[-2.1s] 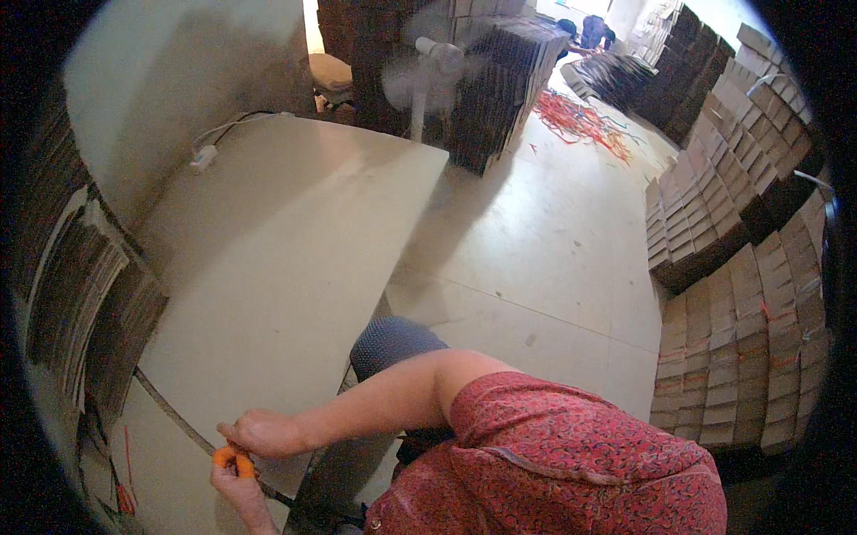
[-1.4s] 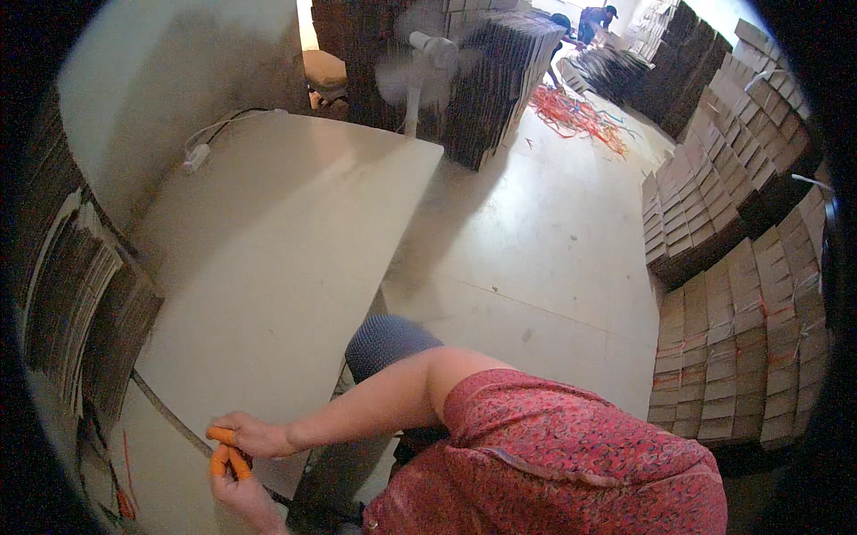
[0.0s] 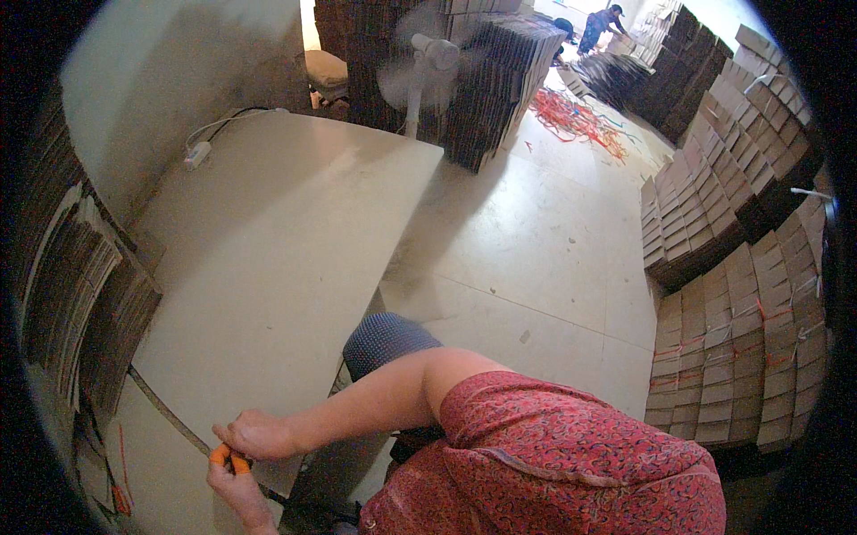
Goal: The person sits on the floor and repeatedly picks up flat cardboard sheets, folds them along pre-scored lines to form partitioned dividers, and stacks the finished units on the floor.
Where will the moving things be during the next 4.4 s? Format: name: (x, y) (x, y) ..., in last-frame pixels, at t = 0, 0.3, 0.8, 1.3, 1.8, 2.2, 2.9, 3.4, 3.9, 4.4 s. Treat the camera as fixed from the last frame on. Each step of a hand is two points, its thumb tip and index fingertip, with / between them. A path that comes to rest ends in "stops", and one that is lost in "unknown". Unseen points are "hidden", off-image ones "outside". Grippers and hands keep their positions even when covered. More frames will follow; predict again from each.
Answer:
left hand: (234, 449)/(232, 443) (236, 450)/(234, 445) (233, 452)/(228, 448) (228, 445)/(224, 442) (238, 450)/(233, 447) (249, 443)/(251, 438) (381, 401)/(379, 384) (376, 434)/(371, 422) (373, 428)/(373, 422) (367, 394)/(365, 384)
right hand: (236, 446)/(227, 430) (240, 449)/(230, 433) (238, 453)/(231, 443) (220, 437)/(228, 435) (223, 439)/(218, 437) (257, 447)/(238, 424) (519, 315)/(513, 314) (616, 154)/(622, 159) (474, 287)/(451, 286) (366, 387)/(336, 369)

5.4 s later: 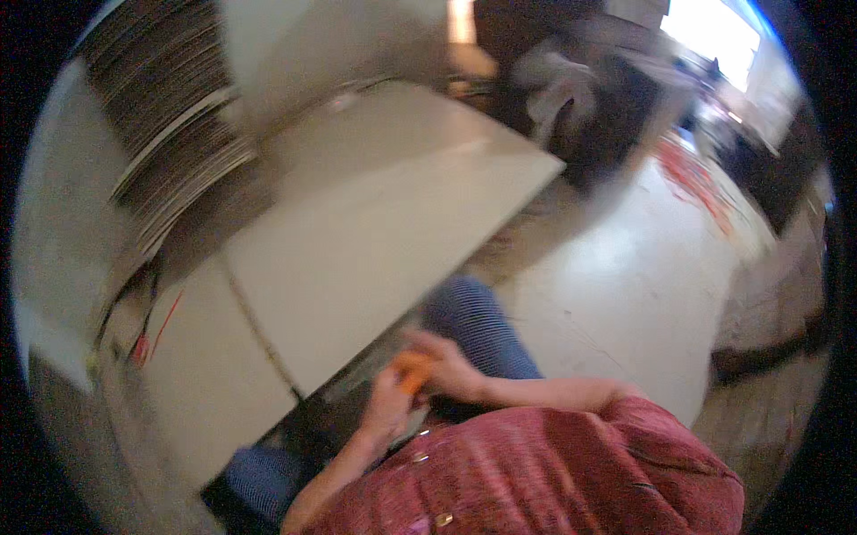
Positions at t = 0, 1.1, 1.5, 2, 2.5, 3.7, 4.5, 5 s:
stack of short slotted cardboard strips: (181, 167) (181, 167) (181, 167) (181, 167) (181, 167) (180, 172) (176, 190) (210, 257)
left hand: (420, 364)/(425, 362) (202, 292)/(193, 290) (191, 276)/(169, 275) (192, 272)/(181, 272) (106, 209)/(99, 219) (108, 211)/(103, 218) (105, 223)/(123, 228) (151, 321)/(167, 318)
right hand: (405, 358)/(399, 333) (316, 229)/(318, 207) (268, 193)/(280, 173) (270, 183)/(276, 177) (234, 83)/(265, 56) (235, 98)/(243, 92) (221, 105)/(220, 129) (273, 188)/(280, 200)

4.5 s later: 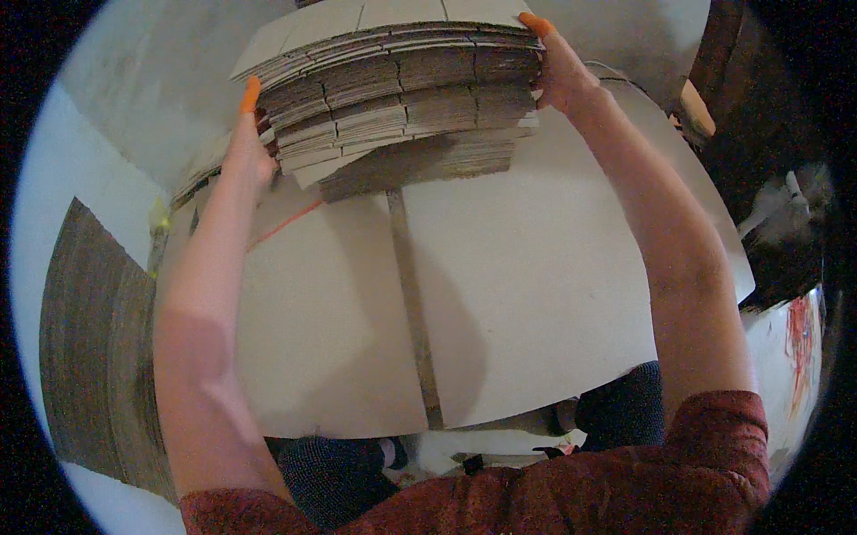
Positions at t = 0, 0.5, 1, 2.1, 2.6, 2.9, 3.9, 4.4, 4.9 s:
stack of short slotted cardboard strips: (398, 83) (417, 199) stops
stack of long slotted cardboard strips: (189, 349) (189, 349) (189, 349) (192, 382) (196, 409) (213, 456) (228, 439) (218, 413) (200, 385)
left hand: (254, 80)/(278, 97) (280, 241)/(299, 235) (308, 242)/(309, 230) (200, 492)/(217, 468) (219, 520)/(228, 502) outside outside (233, 522)/(243, 501) outside/(313, 525)
right hand: (521, 14)/(497, 42) (567, 170)/(541, 177) (540, 176)/(529, 170) (595, 323)/(589, 309) (587, 325)/(580, 313) (578, 325)/(570, 313) (575, 330)/(567, 321) (577, 333)/(570, 325) (682, 384)/(687, 367)

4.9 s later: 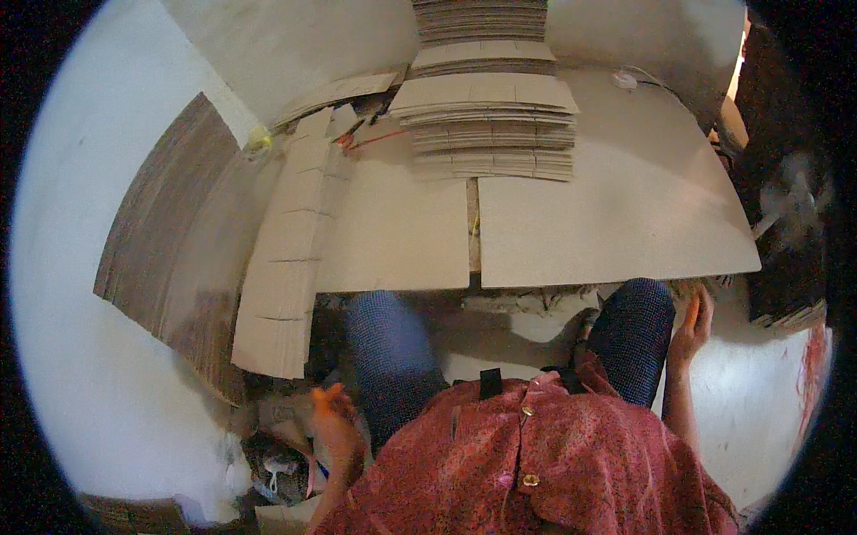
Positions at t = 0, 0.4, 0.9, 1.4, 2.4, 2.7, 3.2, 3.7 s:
short slotted cardboard strip: hidden hidden hidden hidden (474, 89) (498, 170) (508, 203) (477, 165)
long slotted cardboard strip: hidden hidden hidden hidden hidden hidden (296, 235) (317, 266)
left hand: (322, 389)/(340, 381) (487, 379)/(484, 378) (490, 388)/(488, 387) (523, 310)/(527, 301) (507, 120)/(518, 111) (444, 201)/(434, 167) (315, 223)/(301, 215) (359, 191)/(350, 196)
right hand: (689, 300)/(693, 288) (563, 385)/(563, 384) (569, 377)/(567, 380) (712, 299)/(709, 292) (556, 127)/(561, 122) (576, 186)/(568, 186) (572, 241)/(570, 239) (564, 225)/(564, 221)

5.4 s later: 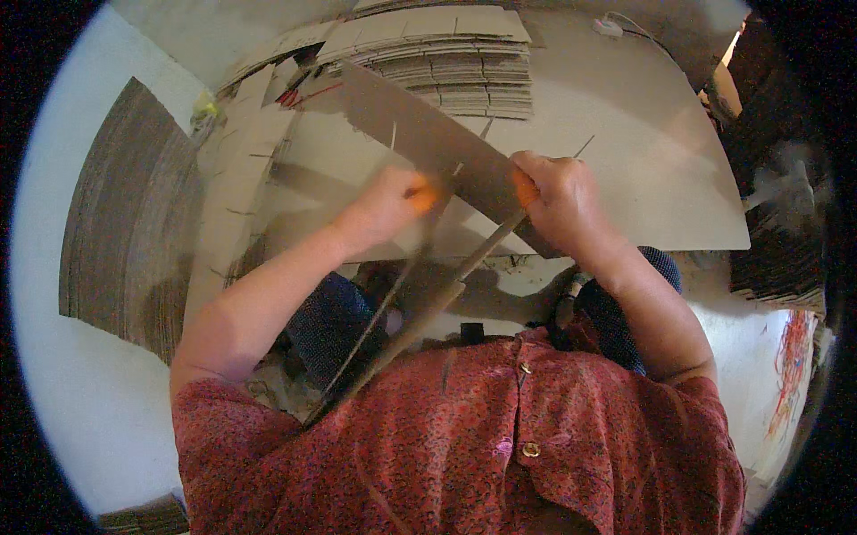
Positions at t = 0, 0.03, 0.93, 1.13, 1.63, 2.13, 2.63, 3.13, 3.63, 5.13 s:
short slotted cardboard strip: (449, 154) (448, 153) (460, 175) (452, 167) (466, 138) (504, 143) (539, 155) (592, 143) (602, 142) hidden
long slotted cardboard strip: (458, 278) (458, 277) (446, 288) (450, 280) (469, 277) (500, 277) (515, 278) (554, 248) (558, 236) (598, 232)
long slotted cardboard strip: (402, 274) (402, 273) (392, 259) (404, 272) (423, 270) (460, 263) (490, 243) (527, 216) (532, 210) (509, 191)
long slotted cardboard strip: hidden hidden hidden (258, 180) (298, 218) (381, 245) (433, 212) (496, 184) (510, 171) (490, 171)
short slotted cardboard strip: hidden hidden hidden hidden hidden hidden hidden (415, 30) (407, 34) (648, 78)
left hand: (433, 197)/(427, 200) (432, 196)/(426, 199) (372, 157)/(367, 155) (272, 164)/(255, 159) (323, 145)/(322, 146) (434, 145)/(426, 147) (466, 98)/(455, 101) (526, 61)/(541, 44) (503, 90)/(505, 78) (516, 131)/(511, 123)
right hand: (522, 180)/(519, 172) (522, 181)/(519, 172) (487, 175)/(470, 140) (479, 174)/(458, 138) (528, 176)/(514, 151) (569, 181)/(557, 156) (585, 175)/(577, 158) (630, 148)/(627, 147) (632, 147)/(628, 140) (690, 180)/(689, 171)

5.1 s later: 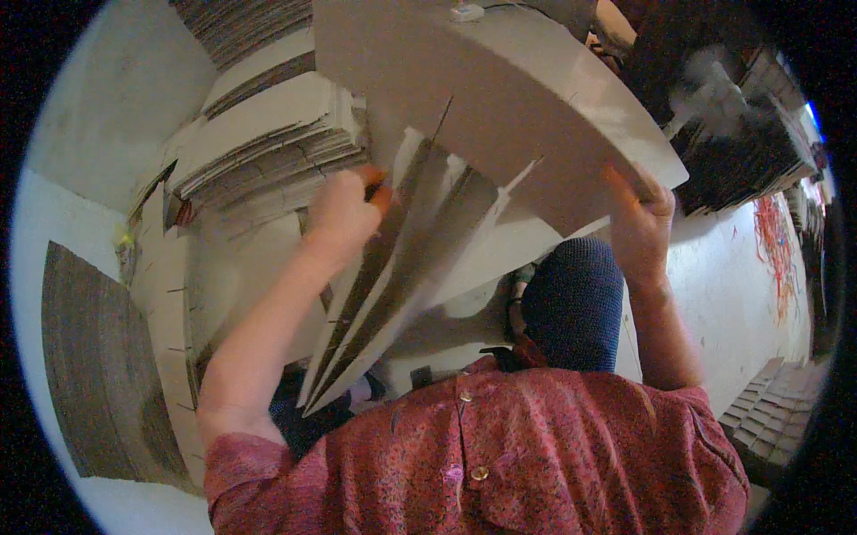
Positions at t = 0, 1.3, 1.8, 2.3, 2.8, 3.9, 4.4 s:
short slotted cardboard strip: hidden (535, 165) (535, 165) (533, 161) (537, 121) (573, 108) (573, 108)
long slotted cardboard strip: (428, 281) (428, 281) (428, 281) (499, 292) (525, 254) (530, 274) (530, 274)
long slotted cardboard strip: (402, 261) (402, 261) (439, 250) (430, 248) (453, 221) (448, 201) (448, 201)
long slotted cardboard strip: (375, 247) (369, 258) (382, 201) (376, 230) (381, 204) (381, 174) (381, 174)
short slotted cardboard strip: (495, 107) (492, 202) (492, 201) (479, 204) (494, 168) hidden (532, 141)
short slotted cardboard strip: hidden hidden hidden (257, 124) (249, 128) (519, 139) (484, 158)
left hand: (385, 193)/(379, 183) (481, 243)/(459, 221) (433, 216)/(416, 208) (383, 190)/(366, 184) (290, 129)/(277, 110) (375, 75)/(357, 56) (379, 113)/(367, 107)
right hand: (604, 176)/(599, 162) (569, 248)/(568, 239) (571, 258)/(568, 247) (577, 260)/(562, 223) (589, 203)/(574, 170) (611, 224)/(614, 203) (578, 242)/(574, 228)

